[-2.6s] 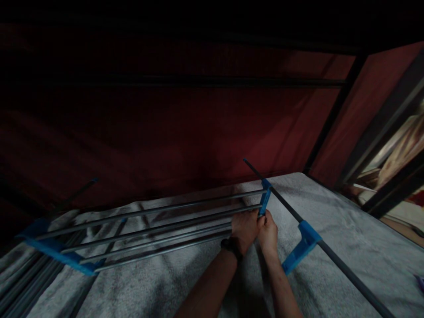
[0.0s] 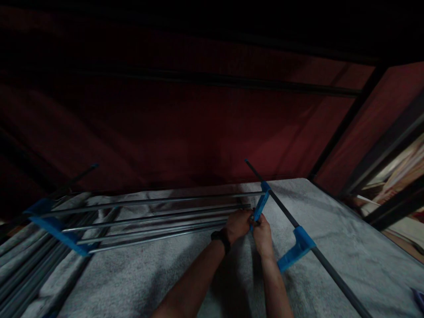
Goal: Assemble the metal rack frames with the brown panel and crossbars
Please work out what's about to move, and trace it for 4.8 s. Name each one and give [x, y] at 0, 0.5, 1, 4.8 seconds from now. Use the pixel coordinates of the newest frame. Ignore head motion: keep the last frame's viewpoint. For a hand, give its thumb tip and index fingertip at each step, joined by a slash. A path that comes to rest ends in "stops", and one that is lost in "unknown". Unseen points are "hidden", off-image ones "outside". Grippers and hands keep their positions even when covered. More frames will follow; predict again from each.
metal rack with blue brackets and crossbars: [176, 217] [175, 218] [174, 216] [168, 225]
left hand: [251, 221]/[255, 219] [251, 223]/[255, 221] [250, 225]/[254, 222] [235, 239]/[247, 230]
right hand: [253, 223]/[250, 213] [253, 226]/[250, 216] [251, 227]/[249, 217] [245, 227]/[245, 226]

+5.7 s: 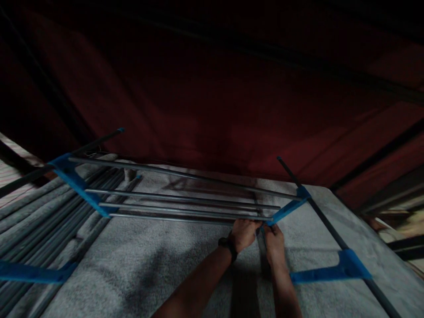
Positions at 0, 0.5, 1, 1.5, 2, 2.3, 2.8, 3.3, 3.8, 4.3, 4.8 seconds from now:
metal rack with blue brackets and crossbars: [187, 201] [189, 196] [187, 192] [186, 197] [188, 198] [187, 199] [187, 197] [186, 197] [187, 198] [190, 198] [195, 198]
left hand: [255, 229]/[264, 225] [257, 230]/[264, 225] [249, 234]/[259, 226] [268, 211]/[275, 200] [269, 214]/[280, 208] [270, 215]/[280, 209] [268, 216]/[281, 209] [273, 210]/[278, 208] [273, 210]/[277, 209] [275, 219]/[281, 212] [231, 235]/[239, 226]

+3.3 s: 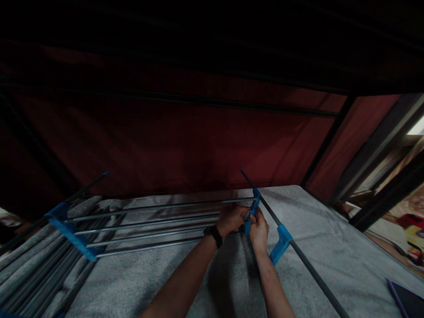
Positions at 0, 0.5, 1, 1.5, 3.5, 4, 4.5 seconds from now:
metal rack with blue brackets and crossbars: [172, 220] [173, 221] [175, 220] [182, 220] [172, 218] [170, 219] [169, 221]
left hand: [245, 214]/[250, 211] [244, 213]/[249, 212] [245, 220]/[250, 213] [218, 246]/[224, 236] [235, 240]/[240, 232] [241, 217]/[245, 207] [242, 217]/[248, 211]
right hand: [253, 216]/[254, 206] [253, 217]/[255, 206] [253, 217]/[255, 208] [248, 241]/[246, 229] [244, 238]/[248, 226] [250, 220]/[257, 207] [252, 218]/[256, 206]

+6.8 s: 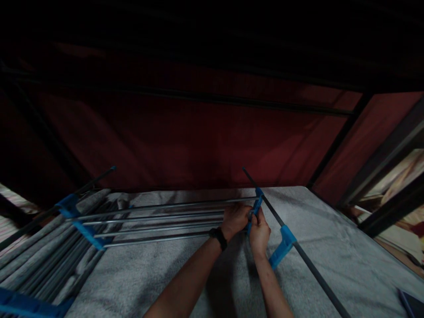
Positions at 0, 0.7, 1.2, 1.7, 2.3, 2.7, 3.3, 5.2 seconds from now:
metal rack with blue brackets and crossbars: [174, 217] [175, 219] [174, 221] [159, 228] [169, 229] [173, 229] [179, 230] [192, 228]
left hand: [248, 214]/[251, 213] [195, 239]/[203, 229] [68, 231]/[52, 222] [71, 219]/[73, 209] [81, 217]/[80, 204] [86, 218]/[83, 204] [95, 221]/[94, 208] unknown
right hand: [254, 217]/[257, 207] [245, 234]/[256, 218] [165, 214]/[155, 199] [109, 213]/[100, 210] [120, 211]/[110, 206] [127, 212]/[118, 206] [131, 214]/[122, 207] [135, 215]/[121, 209]

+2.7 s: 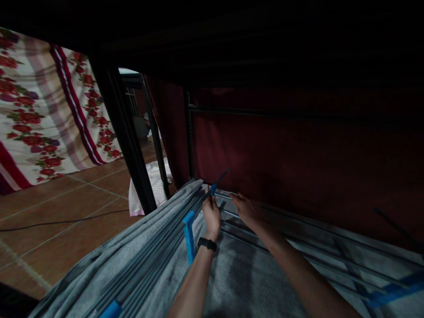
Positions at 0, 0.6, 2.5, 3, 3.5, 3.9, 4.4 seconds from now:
metal rack with blue brackets and crossbars: [273, 234] [278, 238] [294, 243] [304, 242] [309, 244] [309, 243] [306, 242]
right hand: [238, 203]/[229, 195] [241, 205]/[232, 197] [245, 207]/[233, 198] [250, 208]/[239, 200] [252, 209]/[241, 201] stops

